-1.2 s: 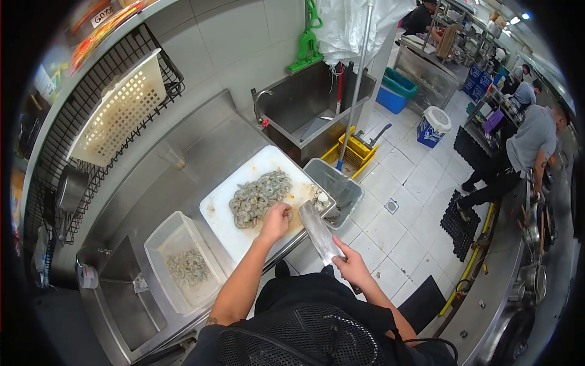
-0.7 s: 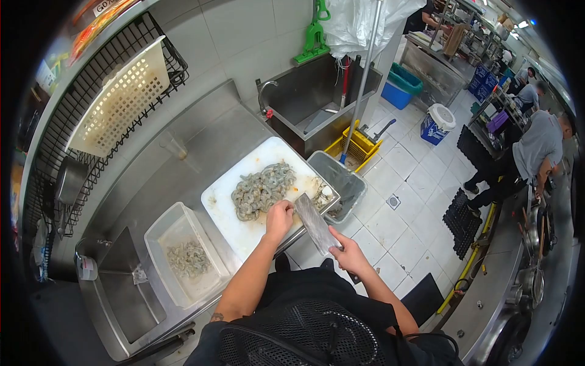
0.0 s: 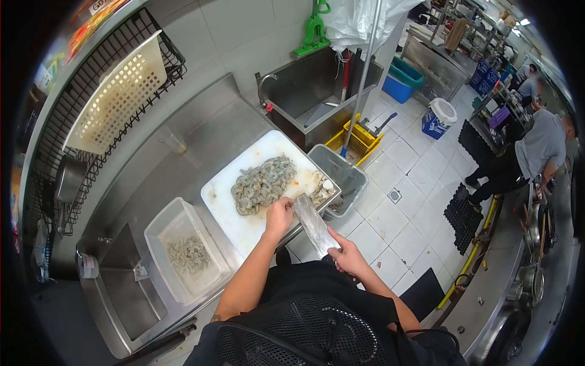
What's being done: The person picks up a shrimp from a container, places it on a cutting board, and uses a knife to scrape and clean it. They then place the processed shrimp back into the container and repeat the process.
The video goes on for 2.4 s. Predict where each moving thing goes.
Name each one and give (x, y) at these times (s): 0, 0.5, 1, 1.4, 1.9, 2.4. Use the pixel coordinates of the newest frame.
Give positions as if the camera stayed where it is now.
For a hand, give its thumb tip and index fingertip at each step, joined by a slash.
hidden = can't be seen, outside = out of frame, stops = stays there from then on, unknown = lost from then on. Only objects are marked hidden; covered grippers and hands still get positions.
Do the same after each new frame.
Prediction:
steel cleaver: (315, 227) (329, 234) (320, 229) (321, 229) (320, 228) (327, 218)
raw gray shrimp: (292, 207) (292, 205) (295, 208) (293, 209) (275, 208) hidden
left hand: (287, 207)/(292, 203) (286, 206)/(291, 199) (291, 208)/(294, 204) (289, 210)/(290, 208) (274, 211)/(272, 210) (286, 199)/(285, 200)
right hand: (329, 251)/(329, 228) (344, 260)/(342, 236) (334, 255)/(335, 229) (335, 255)/(336, 228) (336, 256)/(337, 227) (342, 249)/(343, 221)

